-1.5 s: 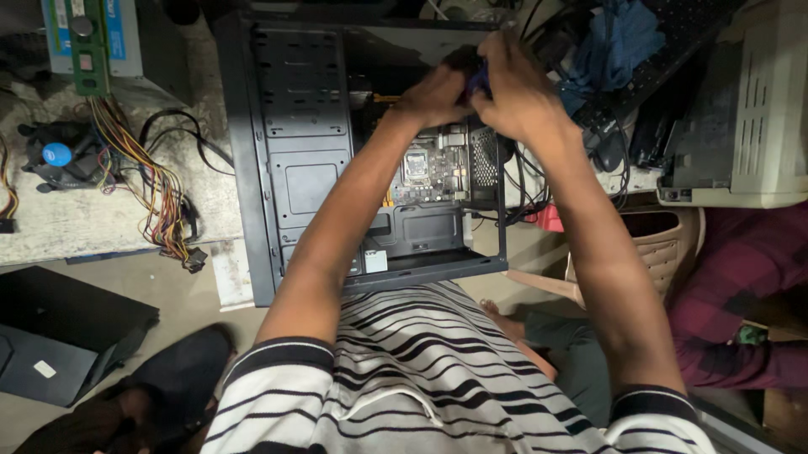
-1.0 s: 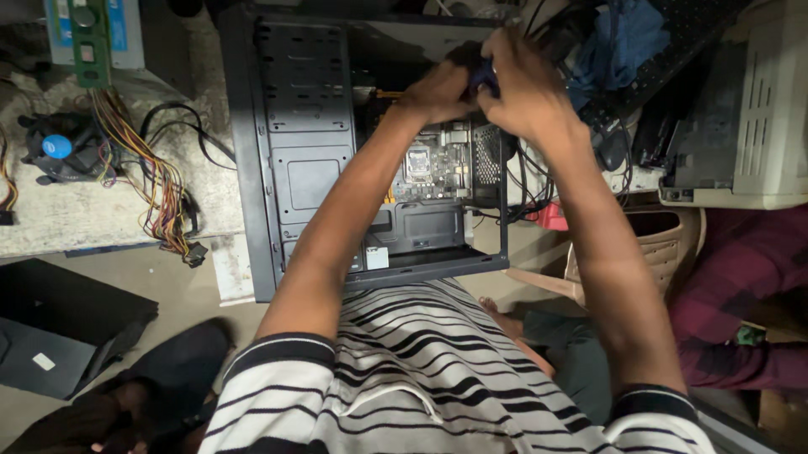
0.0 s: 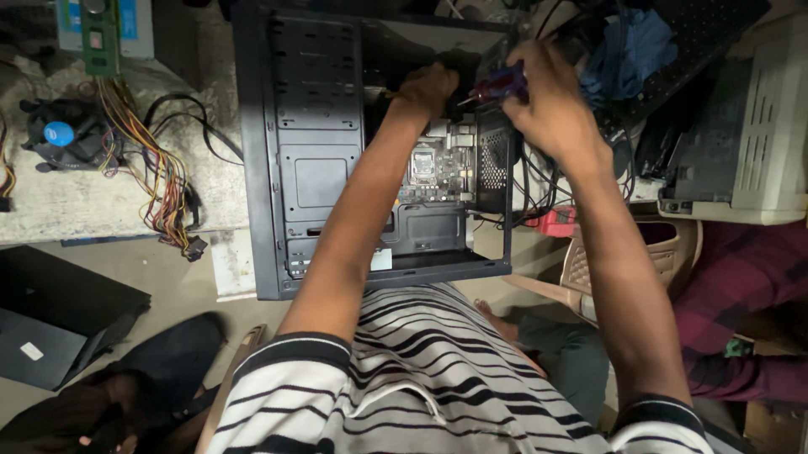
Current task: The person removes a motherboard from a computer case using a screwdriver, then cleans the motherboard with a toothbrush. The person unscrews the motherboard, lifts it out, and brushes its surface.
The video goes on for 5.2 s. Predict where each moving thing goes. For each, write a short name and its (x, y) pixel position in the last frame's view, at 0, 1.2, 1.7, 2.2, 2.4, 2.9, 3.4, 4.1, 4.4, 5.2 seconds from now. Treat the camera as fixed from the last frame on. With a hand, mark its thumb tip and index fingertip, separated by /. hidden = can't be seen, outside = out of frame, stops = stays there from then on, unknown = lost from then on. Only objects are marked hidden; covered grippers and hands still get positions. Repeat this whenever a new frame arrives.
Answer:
red and blue screwdriver: (496, 87) (593, 73) (536, 78) (497, 63) (491, 72) (482, 81) (484, 84) (483, 90) (479, 89) (486, 90)
left hand: (440, 94)/(449, 87) (444, 108)/(443, 97) (443, 109)/(443, 110) (451, 121)/(454, 111) (450, 120)/(454, 112) (458, 110)/(457, 111) (459, 106)/(461, 106) (467, 191)/(468, 188) (467, 217)/(471, 211) (467, 193)/(469, 186)
right hand: (513, 99)/(519, 61) (620, 91)/(650, 68) (555, 91)/(573, 64) (520, 80)/(517, 48) (510, 86)/(502, 55) (496, 93)/(491, 65) (496, 96)/(493, 67) (497, 103)/(495, 75) (494, 98)/(493, 76) (500, 106)/(499, 78)

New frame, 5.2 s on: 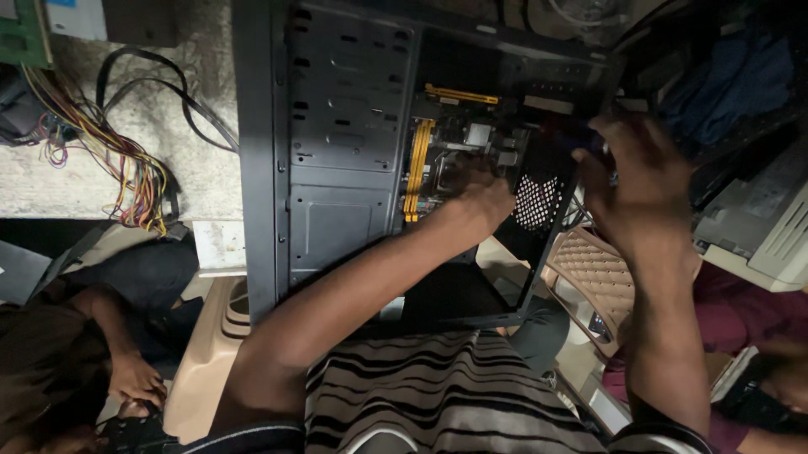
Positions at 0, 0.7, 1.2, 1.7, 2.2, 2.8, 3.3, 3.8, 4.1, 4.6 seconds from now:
left hand: (496, 205)/(500, 195) (485, 209)/(486, 201) (483, 213)/(492, 201) (493, 208)/(501, 198) (489, 215)/(494, 213) (485, 216)/(487, 210) stops
right hand: (582, 158)/(595, 123) (584, 155)/(599, 129) (580, 156)/(600, 128) (566, 134)/(605, 116) (556, 139)/(607, 102) (566, 127)/(603, 110) (566, 142)/(609, 126) (566, 139)/(612, 122) (548, 147)/(601, 106) (552, 145)/(601, 107)

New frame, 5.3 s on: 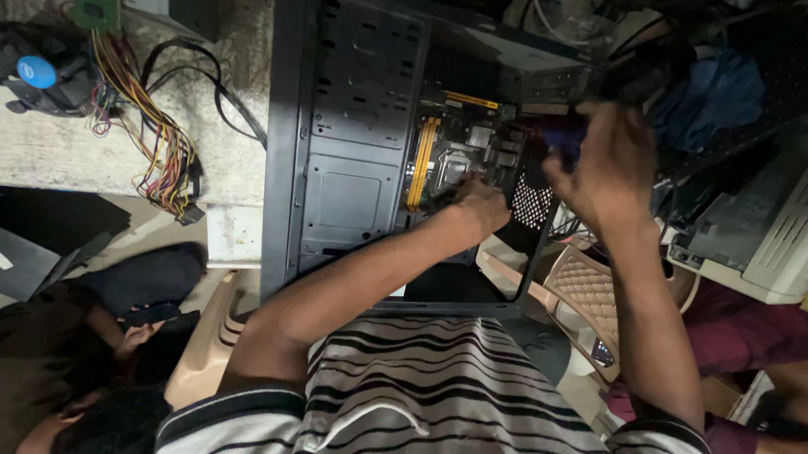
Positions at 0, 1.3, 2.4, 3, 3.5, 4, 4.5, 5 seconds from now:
right hand: (549, 155)/(589, 108) (553, 134)/(586, 126) (554, 130)/(587, 126) (549, 131)/(582, 114) (533, 145)/(577, 104) (543, 140)/(583, 105) (538, 139)/(591, 95) (536, 136)/(581, 105)

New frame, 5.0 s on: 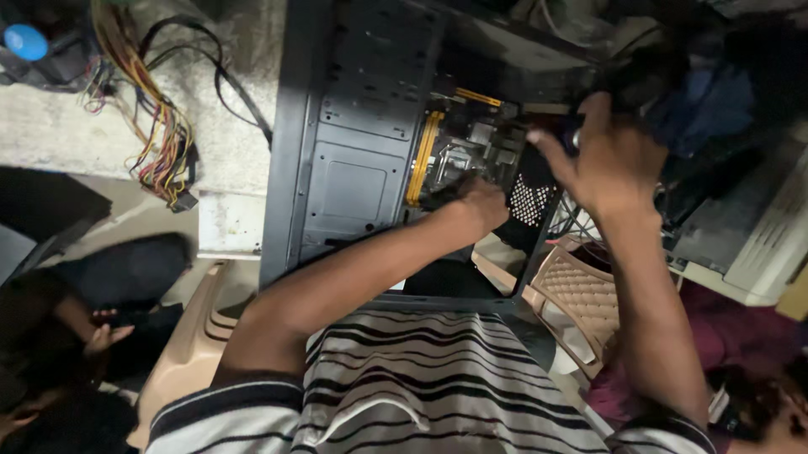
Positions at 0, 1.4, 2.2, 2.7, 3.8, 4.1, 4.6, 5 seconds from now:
red and blue screwdriver: (563, 130) (574, 126) (577, 137) (657, 181) (552, 255) (547, 253) (546, 253) (567, 246)
left hand: (482, 220)/(484, 218) (483, 220)/(485, 217) (484, 221)/(487, 216) (516, 128)/(526, 115) (505, 124)/(518, 114) (500, 123)/(520, 115) (500, 119)/(512, 108) (524, 174)/(535, 161)
right hand: (546, 144)/(592, 116) (560, 140)/(608, 112) (570, 138)/(605, 131) (684, 198)/(714, 205) (585, 291)/(577, 288) (583, 290)/(578, 288) (582, 291)/(577, 288) (600, 294)/(589, 286)

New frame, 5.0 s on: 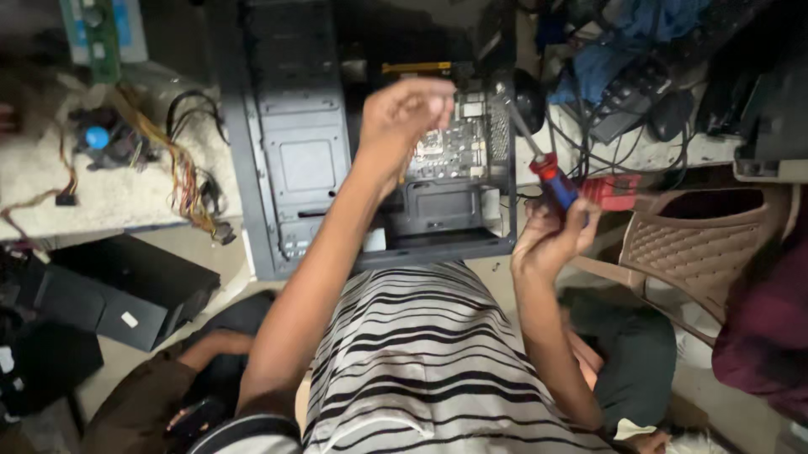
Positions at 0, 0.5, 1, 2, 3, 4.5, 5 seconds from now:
red and blue screwdriver: (549, 174) (462, 246) (417, 254) (472, 269) (425, 272) stops
open black computer case: (371, 126) (371, 126) (371, 126) (371, 126) (371, 126) (369, 149) (364, 139)
white tool drawer: (252, 236) (252, 236) (252, 236) (252, 236) (378, 261) (366, 290) (366, 290)
left hand: (441, 109)/(446, 95) (350, 256)/(345, 245) (289, 276)/(288, 269) (289, 270)/(286, 268) (276, 271)/(255, 265) (262, 249)/(242, 206) (265, 233)/(241, 189)
right hand: (587, 204)/(580, 202) (532, 202)/(540, 199) (506, 208)/(517, 204) (510, 252)/(508, 251) (490, 236)/(491, 225) (529, 216)/(522, 183) (529, 193)/(522, 162)

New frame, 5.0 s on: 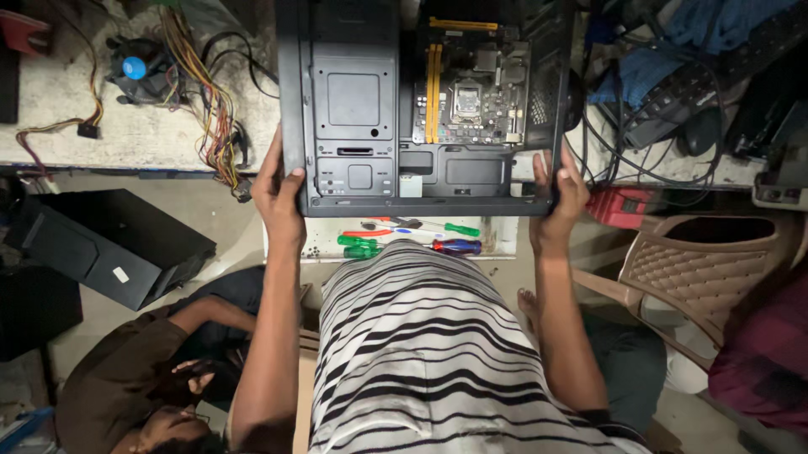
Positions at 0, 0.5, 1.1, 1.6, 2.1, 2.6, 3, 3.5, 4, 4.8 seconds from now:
motherboard with yellow slots: (471, 86) (471, 86) (471, 86) (471, 86) (468, 74) (466, 68) (462, 66) (460, 67) (484, 19) (487, 31)
open black computer case: (422, 82) (404, 69) stops
white tool drawer: (404, 235) (404, 235) (396, 240) (377, 226) stops
left hand: (302, 173)/(284, 125) (256, 214)/(267, 209) (297, 193)/(285, 185) (266, 194)/(253, 184) (299, 143)/(275, 118) (324, 137)/(300, 108) (323, 137)/(301, 108) (323, 138)/(301, 109) (322, 138)/(299, 111) (406, 145)/(377, 82)
right hand: (568, 169)/(562, 140) (522, 201)/(508, 200) (499, 192)/(496, 189) (579, 177)/(576, 178) (422, 63)/(436, 62) (409, 68)/(431, 48) (405, 54)/(433, 36) (415, 61)/(445, 53) (497, 2)/(512, 24) outside/(604, 14)

